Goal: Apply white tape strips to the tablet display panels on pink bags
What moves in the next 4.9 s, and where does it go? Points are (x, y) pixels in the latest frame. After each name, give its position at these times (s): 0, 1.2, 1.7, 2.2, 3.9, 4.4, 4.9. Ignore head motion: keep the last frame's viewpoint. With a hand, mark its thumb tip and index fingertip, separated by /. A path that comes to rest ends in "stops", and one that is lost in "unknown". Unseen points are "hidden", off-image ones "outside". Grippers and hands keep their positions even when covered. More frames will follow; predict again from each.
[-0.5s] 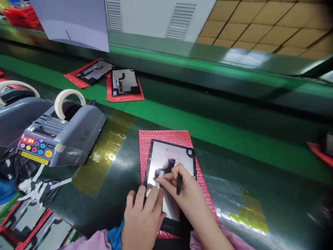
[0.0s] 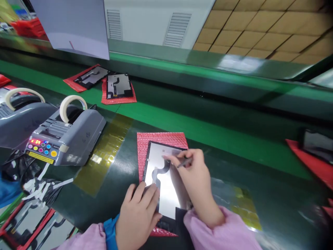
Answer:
tablet display panel: (318, 145) (300, 122) (263, 144) (200, 181) (175, 183) stops
pink bubble bag: (314, 161) (298, 128) hidden (165, 184) (149, 182) stops
black tweezers: (184, 162) hidden hidden (235, 229) hidden hidden outside
white tape strip: hidden hidden hidden hidden (147, 202) (157, 213) (159, 218)
left hand: (162, 214)/(161, 191) (206, 153)/(223, 147) (269, 170)/outside (176, 190)/(167, 177) (141, 219)/(155, 210) (143, 225)/(162, 218) (145, 225)/(167, 217)
right hand: (172, 158)/(185, 160) (311, 134)/(314, 132) unknown

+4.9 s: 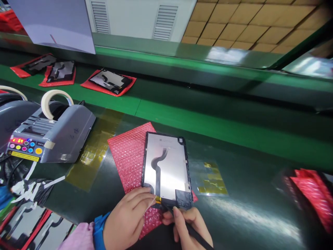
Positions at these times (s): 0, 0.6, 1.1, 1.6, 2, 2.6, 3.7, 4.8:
tablet display panel: (166, 170) (166, 170) (166, 170) (166, 170) (166, 170) (187, 142) (109, 91) (109, 91)
pink bubble bag: (140, 174) (140, 174) (140, 174) (140, 174) (140, 174) (160, 143) (93, 97) (93, 97)
tablet display panel: outside outside outside outside outside outside outside (265, 193)
black tweezers: (190, 229) (198, 226) (229, 211) (171, 159) (169, 157) (254, 211) hidden outside
white tape strip: (151, 204) (160, 217) (183, 215) (155, 167) (155, 168) (168, 143) hidden hidden
left hand: (138, 212)/(158, 201) (150, 216)/(162, 211) (162, 239)/(177, 230) (152, 202)/(160, 198) (150, 192)/(158, 180) (170, 172)/(178, 154) outside (251, 196)/(230, 176)
right hand: (174, 208)/(177, 225) (190, 215)/(187, 213) (192, 207)/(218, 222) (154, 162)/(169, 164) (152, 156)/(165, 157) (230, 205)/(235, 203) unknown

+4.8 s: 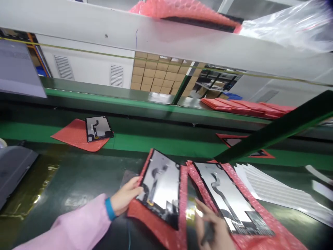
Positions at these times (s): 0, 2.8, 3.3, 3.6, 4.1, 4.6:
tablet display panel: (161, 186) (93, 200) stops
pink bubble bag: (161, 201) (99, 210) stops
black tweezers: (207, 233) hidden hidden hidden (94, 186) (95, 184)
white tape strip: hidden outside outside outside (85, 201) (83, 198)
left hand: (148, 190)/(147, 181) outside/(71, 240) outside/(84, 244) outside (79, 226)/(88, 211) (77, 222)/(88, 211)

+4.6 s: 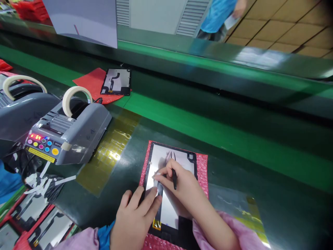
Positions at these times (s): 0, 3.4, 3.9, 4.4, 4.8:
black tweezers: (174, 174) hidden outside outside outside
white tape strip: hidden (34, 179) (70, 177) (98, 176) (124, 196)
left hand: (154, 209)/(160, 198) (145, 202)/(135, 170) unknown

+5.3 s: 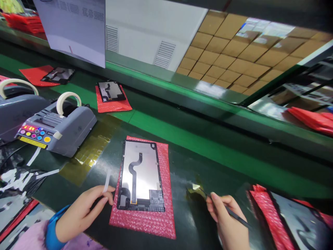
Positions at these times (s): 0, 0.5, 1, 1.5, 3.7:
black tweezers: (229, 211) (163, 219) (158, 220) (159, 221) hidden
white tape strip: (107, 182) (122, 192) (122, 192) (122, 192) (148, 216)
small yellow tape piece: (197, 188) (138, 201) (134, 201) stops
left hand: (106, 198)/(112, 203) (118, 207)/(132, 199) (117, 208)/(131, 194) (118, 206)/(130, 196) (132, 249)/outside
right hand: (210, 193)/(216, 205) (150, 204)/(153, 218) (144, 205)/(148, 219) (145, 204)/(150, 219) unknown

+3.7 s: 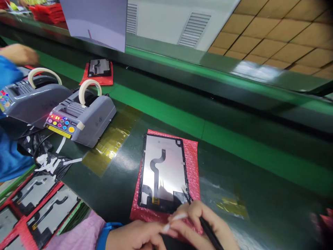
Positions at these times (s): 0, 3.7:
left hand: (154, 249)/outside (166, 169)/(171, 164)

